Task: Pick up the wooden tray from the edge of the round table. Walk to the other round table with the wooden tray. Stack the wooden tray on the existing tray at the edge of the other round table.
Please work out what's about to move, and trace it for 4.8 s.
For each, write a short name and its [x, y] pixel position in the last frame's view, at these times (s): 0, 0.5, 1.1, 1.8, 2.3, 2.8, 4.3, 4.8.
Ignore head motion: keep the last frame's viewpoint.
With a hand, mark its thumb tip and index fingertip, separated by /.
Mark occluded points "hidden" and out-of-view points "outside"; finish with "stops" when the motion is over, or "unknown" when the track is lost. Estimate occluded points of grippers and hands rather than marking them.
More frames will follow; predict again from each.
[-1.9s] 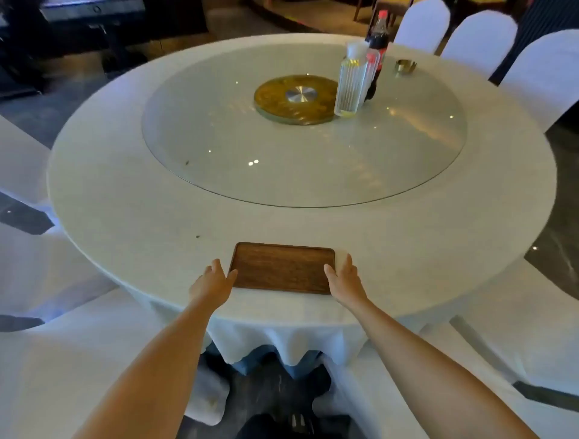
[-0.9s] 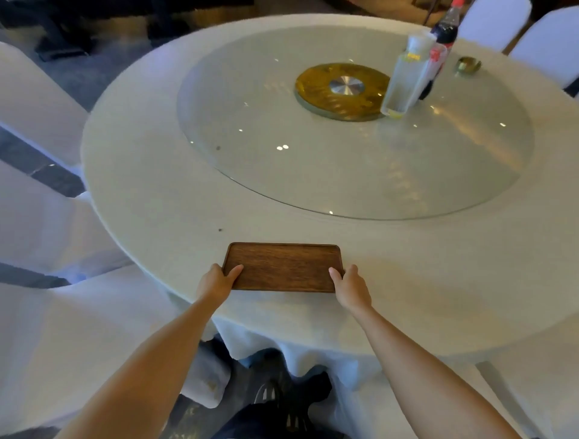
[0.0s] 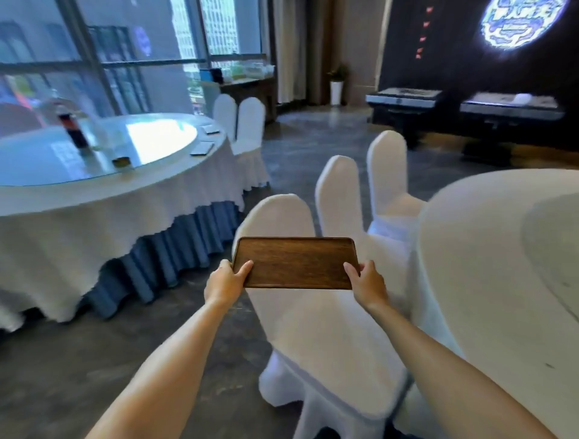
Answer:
dark wooden tray: [295, 262] [157, 226] [160, 169] [199, 135] [218, 130] [207, 132] [205, 145] [207, 144]
left hand: [249, 259]/[233, 273] [111, 229]/[100, 244] [131, 171]/[123, 181] [181, 136]/[177, 144] [201, 132]/[199, 138] [190, 137]/[192, 145] [197, 154]/[202, 159] [190, 135]/[192, 140]
right hand: [347, 262]/[356, 267] [201, 217]/[215, 221] [189, 164]/[199, 170] [217, 133]/[225, 137] [233, 126]/[238, 129] [219, 125]/[221, 129] [210, 141]/[213, 142] [206, 126]/[205, 128]

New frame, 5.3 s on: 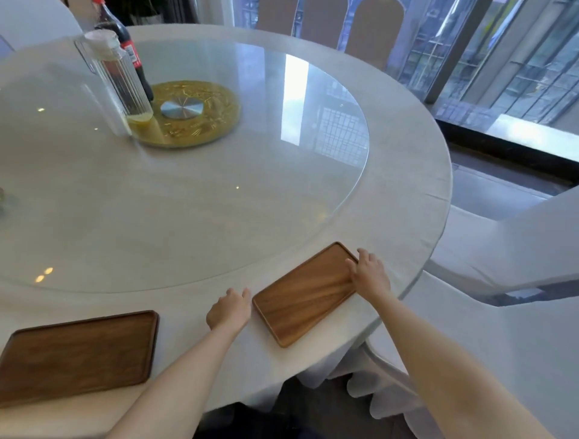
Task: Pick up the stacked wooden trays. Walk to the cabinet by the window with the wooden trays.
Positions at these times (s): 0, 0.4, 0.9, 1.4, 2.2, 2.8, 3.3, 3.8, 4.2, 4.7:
lighter wooden tray with diagonal grain: [309, 293] [312, 292] [248, 272] [84, 322] [72, 358] [77, 355] [120, 349] outside outside outside
left hand: [241, 287]/[231, 298] [264, 295]/[253, 312] [187, 258]/[182, 270] [4, 311]/[10, 320] outside/[7, 342] [37, 348]/[33, 361] [87, 332]/[63, 347] [365, 382]/[322, 377] outside outside
right hand: [350, 258]/[359, 251] [358, 264]/[365, 270] [315, 256]/[315, 268] [167, 292]/[178, 301] [152, 329]/[166, 329] [134, 338]/[164, 345] [176, 344]/[196, 361] outside outside outside

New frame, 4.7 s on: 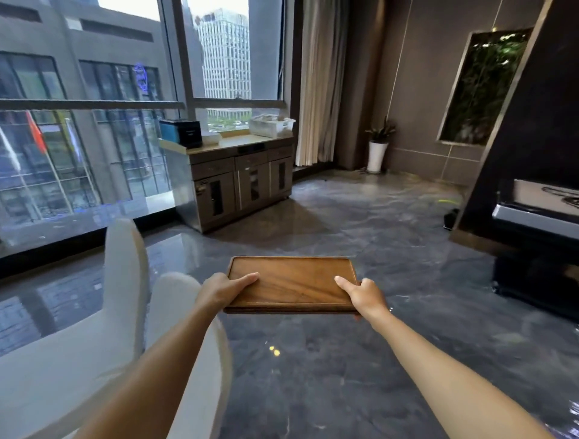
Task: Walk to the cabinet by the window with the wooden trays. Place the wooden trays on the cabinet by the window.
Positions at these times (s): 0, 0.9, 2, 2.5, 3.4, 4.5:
lighter wooden tray with diagonal grain: [291, 283] [283, 167] [268, 141] [257, 135] [236, 133] [229, 138]
left hand: [259, 270]/[241, 290] [269, 161]/[261, 174] [260, 138]/[255, 145] [250, 133]/[247, 139] [231, 132]/[228, 137] [224, 136]/[220, 141]
right hand: [334, 274]/[349, 291] [300, 162]/[306, 169] [278, 138]/[281, 143] [265, 132]/[268, 136] [242, 130]/[246, 132] [235, 134]/[238, 138]

